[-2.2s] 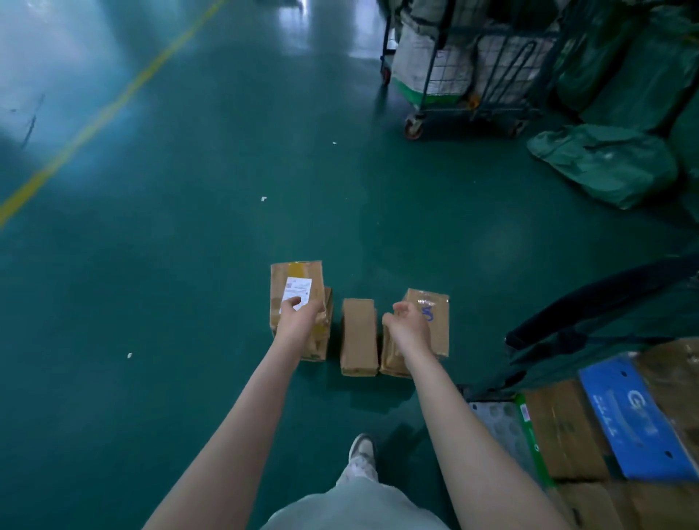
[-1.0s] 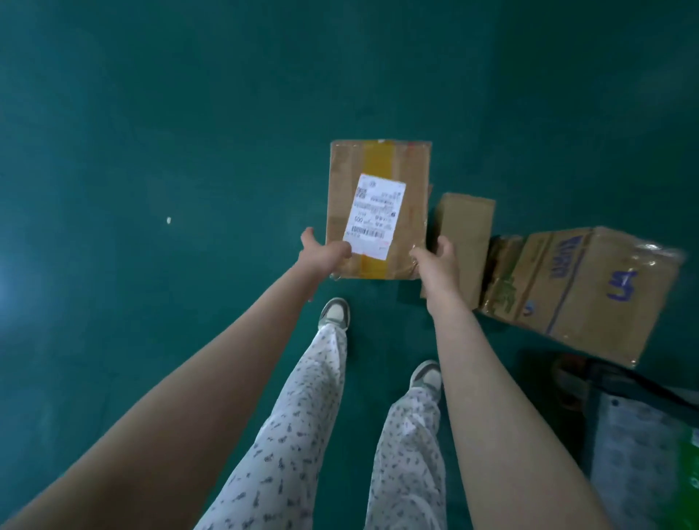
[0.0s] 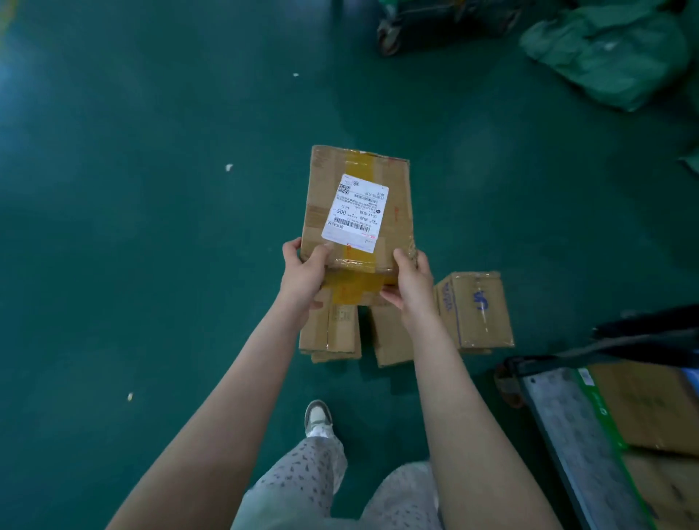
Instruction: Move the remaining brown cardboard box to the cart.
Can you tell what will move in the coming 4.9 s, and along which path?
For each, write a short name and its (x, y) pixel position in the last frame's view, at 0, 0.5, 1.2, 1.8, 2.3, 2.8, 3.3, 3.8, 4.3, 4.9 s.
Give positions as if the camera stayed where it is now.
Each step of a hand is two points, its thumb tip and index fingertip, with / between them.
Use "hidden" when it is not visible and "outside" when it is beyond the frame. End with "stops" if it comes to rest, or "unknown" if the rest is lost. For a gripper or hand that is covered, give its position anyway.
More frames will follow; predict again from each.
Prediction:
cardboard box with yellow tape and white label: (358, 222) (496, 287) outside outside hidden hidden outside outside outside outside
left hand: (328, 242)/(310, 241) (473, 312)/(438, 293) outside unknown
right hand: (397, 252)/(401, 247) (568, 346)/(564, 337) outside unknown

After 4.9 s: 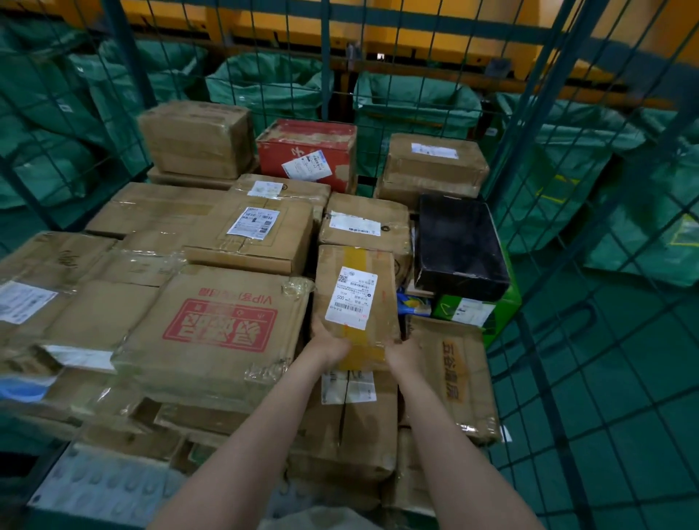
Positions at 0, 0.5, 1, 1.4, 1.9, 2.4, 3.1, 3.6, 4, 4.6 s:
left hand: (351, 341)/(311, 314) (334, 391)/(314, 375) (230, 514)/(215, 497) outside outside unknown
right hand: (388, 338)/(407, 334) (385, 375)/(384, 364) (299, 456)/(291, 455) outside outside outside outside outside unknown

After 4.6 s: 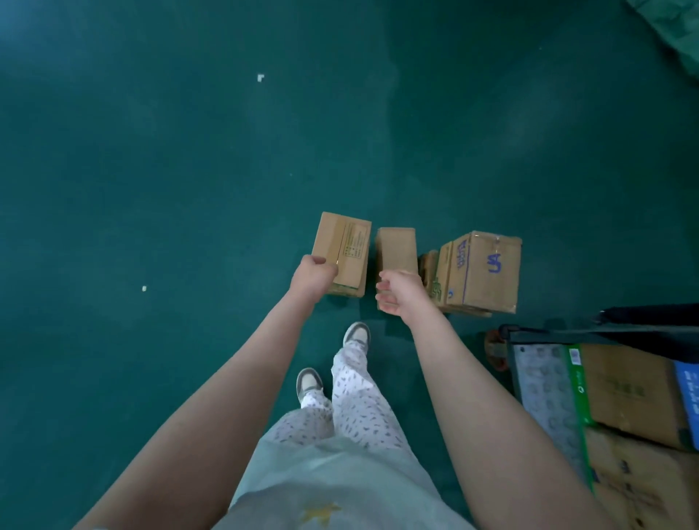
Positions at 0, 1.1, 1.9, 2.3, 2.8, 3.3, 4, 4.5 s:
cardboard box with green side stripe: (342, 251) (344, 249) (350, 172) (406, 78) (533, 94) outside outside outside
left hand: (330, 265)/(322, 259) (331, 265)/(313, 259) (332, 181)/(313, 166) (370, 74)/(359, 48) (485, 74)/(484, 29) outside outside outside
right hand: (383, 279)/(377, 279) (356, 259)/(363, 264) (377, 179)/(391, 176) (441, 102)/(453, 104) (577, 153)/(583, 145) outside outside outside

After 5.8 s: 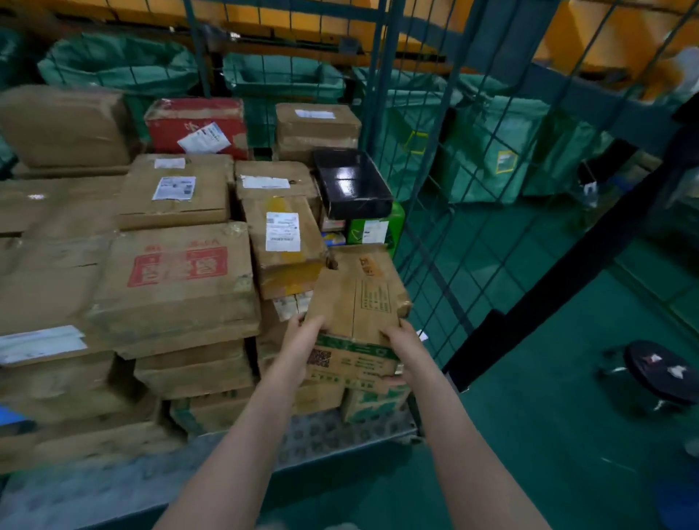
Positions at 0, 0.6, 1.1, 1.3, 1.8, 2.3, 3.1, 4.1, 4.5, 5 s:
cardboard box with green side stripe: (354, 325) (322, 307) (316, 302) (321, 301) (317, 302) (314, 302) (302, 321) (310, 303) (310, 303) hidden
left hand: (327, 323)/(316, 318) (295, 292)/(271, 277) (282, 292)/(267, 262) (285, 288)/(262, 275) (300, 262)/(265, 256) (293, 260)/(256, 259) (291, 270)/(252, 268) (44, 460)/(39, 448) outside unknown
right hand: (383, 328)/(382, 327) (325, 327)/(335, 327) (338, 308)/(348, 320) (346, 301)/(360, 308) (328, 265)/(345, 264) (319, 260)/(316, 254) (322, 283)/(342, 254) (114, 418)/(102, 421) outside outside

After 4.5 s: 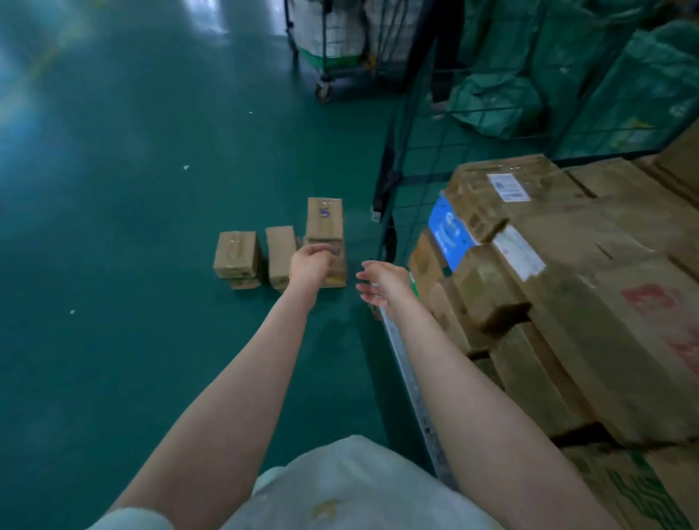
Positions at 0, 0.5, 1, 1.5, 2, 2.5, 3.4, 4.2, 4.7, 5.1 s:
cardboard box with clear tape and green printed rectangle: (237, 255) (237, 255) (237, 255) (237, 255) (237, 255) (238, 252) (232, 196) (241, 73) (274, 78) (319, 126)
left hand: (326, 260)/(336, 251) (240, 233)/(245, 224) (210, 186)/(216, 180) (179, 177)/(185, 176) (189, 214)/(195, 213) (212, 257)/(207, 258) (208, 180)/(203, 189) (192, 53)/(191, 57) (209, 53)/(208, 50) (249, 93)/(250, 90)
right hand: (365, 271)/(361, 266) (288, 235)/(283, 233) (258, 186)/(254, 184) (226, 181)/(223, 181) (229, 218)/(228, 220) (250, 259)/(251, 263) (238, 194)/(244, 198) (241, 81)/(246, 86) (253, 87)/(259, 94) (283, 134)/(291, 143)

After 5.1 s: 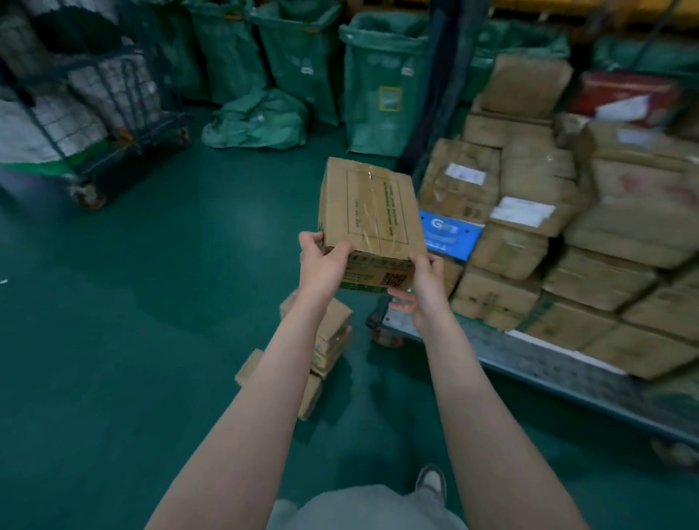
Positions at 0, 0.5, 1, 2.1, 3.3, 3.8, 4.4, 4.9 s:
cardboard box with clear tape and green printed rectangle: (370, 223) (562, 263) outside outside outside outside outside outside
left hand: (345, 240)/(327, 237) (541, 273)/(519, 265) outside/(688, 292) outside outside outside outside outside
right hand: (411, 255)/(412, 257) (606, 305)/(601, 304) outside outside outside outside outside outside

